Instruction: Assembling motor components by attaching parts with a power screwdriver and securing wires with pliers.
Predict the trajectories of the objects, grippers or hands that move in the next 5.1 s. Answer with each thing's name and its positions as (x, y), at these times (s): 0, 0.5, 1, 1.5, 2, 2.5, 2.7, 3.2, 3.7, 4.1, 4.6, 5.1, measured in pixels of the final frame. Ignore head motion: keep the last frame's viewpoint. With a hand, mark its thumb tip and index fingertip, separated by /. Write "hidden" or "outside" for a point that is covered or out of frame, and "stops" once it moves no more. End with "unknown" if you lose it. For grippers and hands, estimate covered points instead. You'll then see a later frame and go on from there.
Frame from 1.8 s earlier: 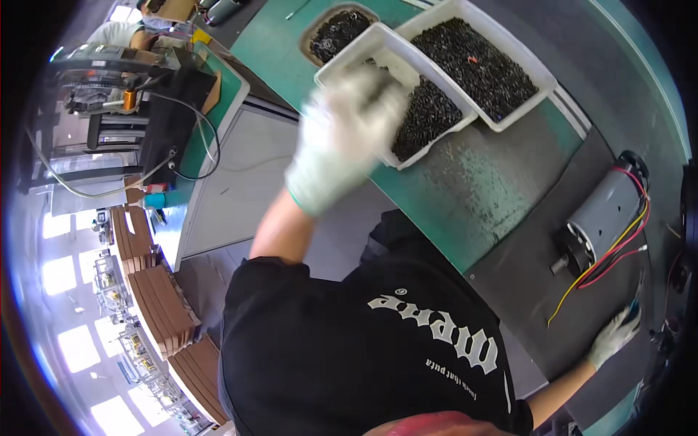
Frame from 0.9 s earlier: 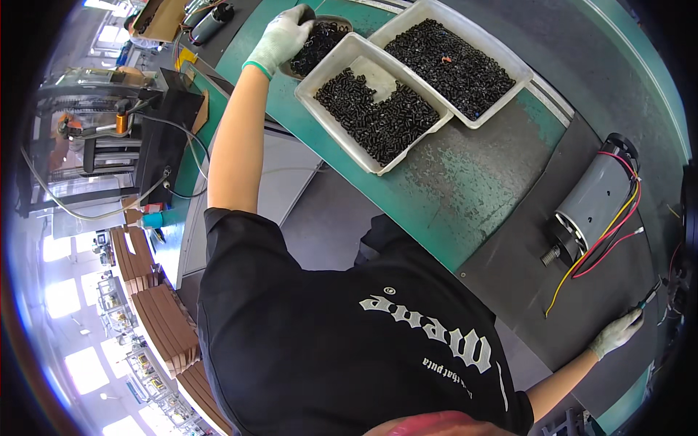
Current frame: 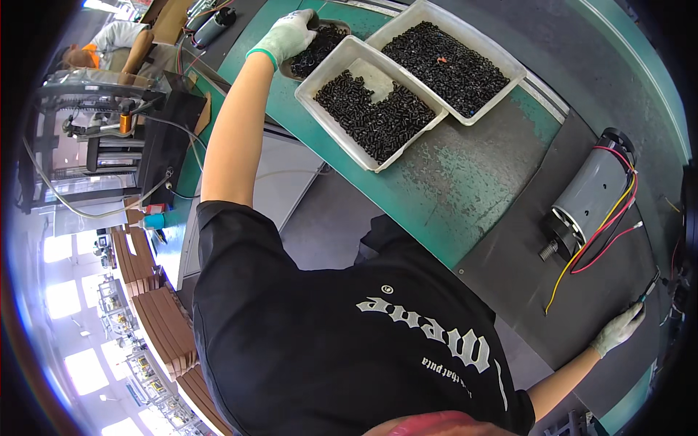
grey cylindrical motor with wires: (590, 196) (590, 196) (590, 196) (590, 196) (590, 196) (590, 196) (590, 196) (581, 183) (621, 274) (607, 285) (585, 291) (618, 193)
blue-handled pliers: (649, 289) (649, 290) (651, 307) (647, 302) (617, 259) (619, 269) (617, 255) (635, 209) (653, 325) (643, 334) (632, 284) (633, 280)
left hand: (314, 32)/(311, 22) (300, 28)/(302, 27) (289, 41)/(291, 38) (267, 46)/(269, 46) (562, 182)/(573, 185) (589, 220)/(593, 210) (584, 183)/(590, 195) (627, 139)/(599, 120) (637, 332)/(661, 296) (607, 345)/(651, 300) (550, 359)/(632, 308) (519, 318)/(559, 296)
right hand: (639, 304)/(640, 302) (640, 304)/(641, 301) (643, 314)/(643, 309) (631, 301)/(647, 287) (606, 269)/(643, 235) (610, 277)/(644, 248) (610, 270)/(638, 235) (628, 213)/(624, 204) (638, 345)/(674, 289) (658, 321)/(670, 259) (625, 289)/(643, 284) (622, 201)/(628, 184)

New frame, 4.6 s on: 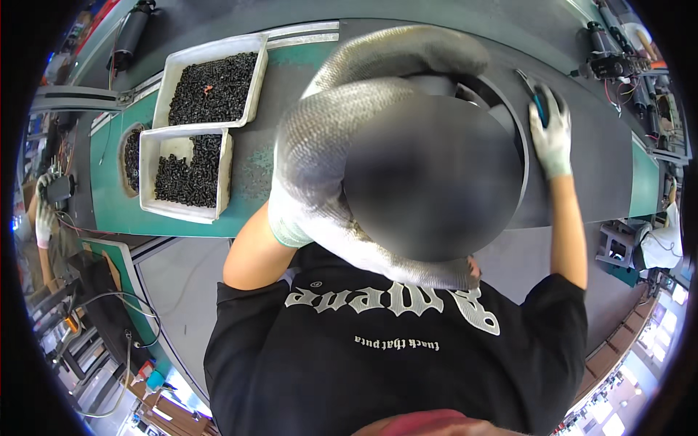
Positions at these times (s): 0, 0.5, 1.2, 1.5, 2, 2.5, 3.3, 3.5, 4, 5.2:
grey cylindrical motor with wires: (442, 158) (433, 42) outside stops
grey cylindrical motor with wires: (131, 35) (131, 35) (131, 35) (136, 37) outside (365, 22) (385, 70) stops
grey and black power screwdriver: (611, 65) (611, 65) (611, 65) (611, 65) (611, 65) (611, 65) (611, 65) (608, 60) (607, 117) (501, 198)
left hand: (449, 261)/(481, 126) (398, 242)/(402, 194) (121, 216)/(112, 223) (123, 218)/(113, 224) (119, 201)/(110, 208) (109, 170)/(107, 159) (200, 86)/(191, 75) (209, 83)/(202, 71) (220, 75)/(214, 68) (259, 116)/(277, 91)
right hand: (533, 106)/(547, 86) (434, 43)/(437, 25) (135, 56)/(141, 55) (114, 80)/(118, 86) outside (405, 72)/(413, 88) (605, 116)/(613, 111) (605, 76)/(614, 66) (583, 111)/(587, 71) (605, 191)/(610, 98)

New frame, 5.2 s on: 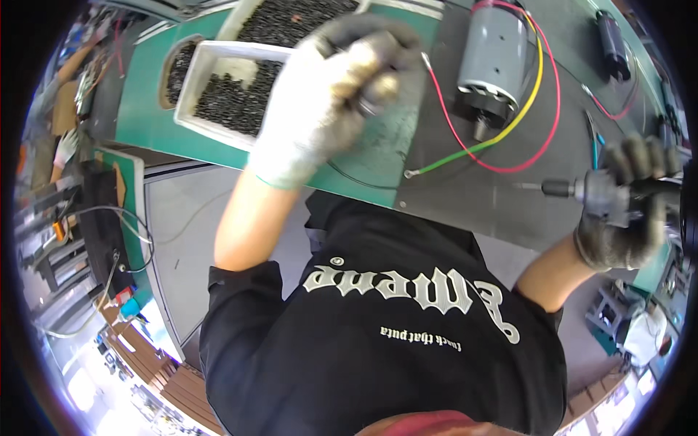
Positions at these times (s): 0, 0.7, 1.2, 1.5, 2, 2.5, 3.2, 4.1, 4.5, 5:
grey cylindrical motor with wires: (494, 60) (494, 60) (494, 60) (494, 60) (494, 60) (494, 60) (494, 60) (484, 86) (489, 90) (499, 63)
grey and black power screwdriver: (622, 196) (639, 177) (614, 167) (580, 162) (568, 153) (567, 152) (572, 155) (571, 126) (555, 132) (596, 151)
left hand: (382, 43)/(402, 31) (458, 101)/(487, 114) (468, 105)/(490, 120) (483, 135)/(482, 157) (493, 151)/(486, 173) (482, 131)/(489, 162) (489, 144)/(497, 186) (464, 127)/(481, 134) (472, 128)/(488, 138) (495, 134)/(492, 149)

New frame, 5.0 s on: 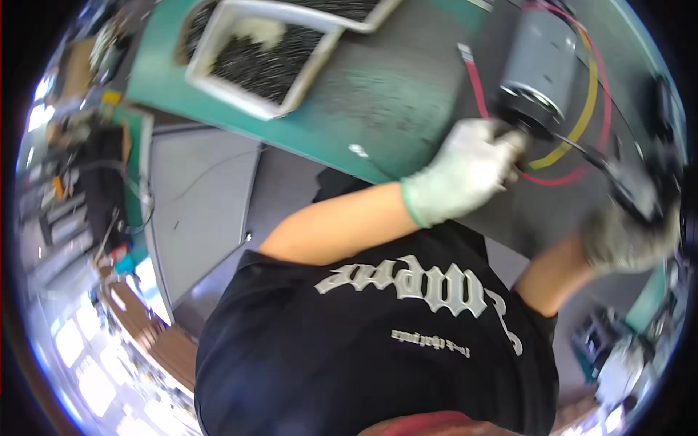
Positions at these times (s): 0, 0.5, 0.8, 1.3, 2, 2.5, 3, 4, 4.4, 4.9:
grey cylindrical motor with wires: (540, 68) (535, 65) (535, 65) (535, 65) (535, 65) (535, 65) (535, 65) (540, 97) (548, 90) (555, 108)
grey and black power screwdriver: (638, 191) (631, 203) (627, 204) (629, 201) (640, 245) (644, 243) (618, 211) (602, 169) (630, 177) (657, 237)
left hand: (527, 139)/(520, 153) (243, 31)/(234, 36) (252, 37)/(235, 37) (249, 39)/(237, 35) (468, 106)/(495, 95) (506, 142)/(524, 154) (512, 144)/(519, 188) (529, 144)/(527, 154) (542, 162)/(525, 178) (532, 180)/(517, 162)
right hand: (667, 196)/(670, 166) (646, 201)/(651, 187) stops

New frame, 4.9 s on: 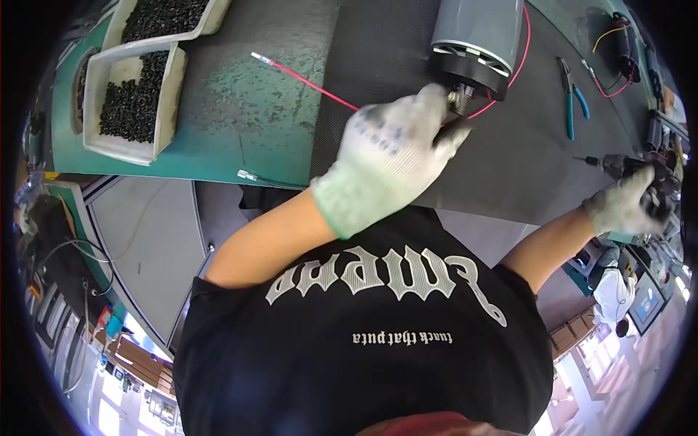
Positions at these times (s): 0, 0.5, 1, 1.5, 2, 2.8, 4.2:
grey cylindrical motor with wires: (477, 41) (478, 5) stops
blue-handled pliers: (571, 93) (598, 111) (592, 97) (591, 100) (591, 103) (600, 112) (558, 66)
left hand: (458, 135)/(434, 117) (84, 122)/(82, 120) (88, 70)/(83, 74) (75, 86)/(75, 89) (80, 97)/(77, 93) (65, 107)/(70, 100) outside
right hand: (651, 170)/(667, 189) (590, 119)/(597, 112) (582, 104)/(589, 104) (581, 104)/(589, 102) (581, 104)/(587, 101) (585, 107)/(593, 105) (548, 75)/(559, 20)

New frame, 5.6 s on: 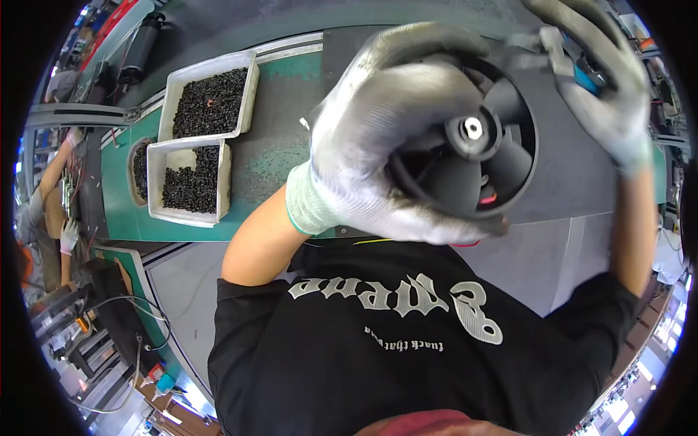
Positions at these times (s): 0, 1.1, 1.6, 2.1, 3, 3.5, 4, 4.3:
grey cylindrical motor with wires: (464, 136) outside stops
grey cylindrical motor with wires: (141, 48) (141, 48) (159, 26) outside (364, 59) stops
blue-handled pliers: (565, 60) hidden hidden hidden (509, 64) stops
grey and black power screwdriver: (586, 34) (586, 34) (586, 34) (586, 34) (586, 34) (606, 54) (514, 116) (513, 81)
left hand: (479, 214)/(485, 119) (114, 243)/(111, 244) (130, 198)/(121, 207) (132, 199)/(123, 207) (211, 92)/(201, 80) (191, 94)/(188, 82) (224, 115)/(233, 99) (299, 144)/(326, 116)
right hand: (564, 69)/(550, 15) outside (139, 78)/(149, 64) outside (438, 151)/(422, 139) (590, 56)/(586, 40) (585, 119)/(564, 29) (496, 85)/outside

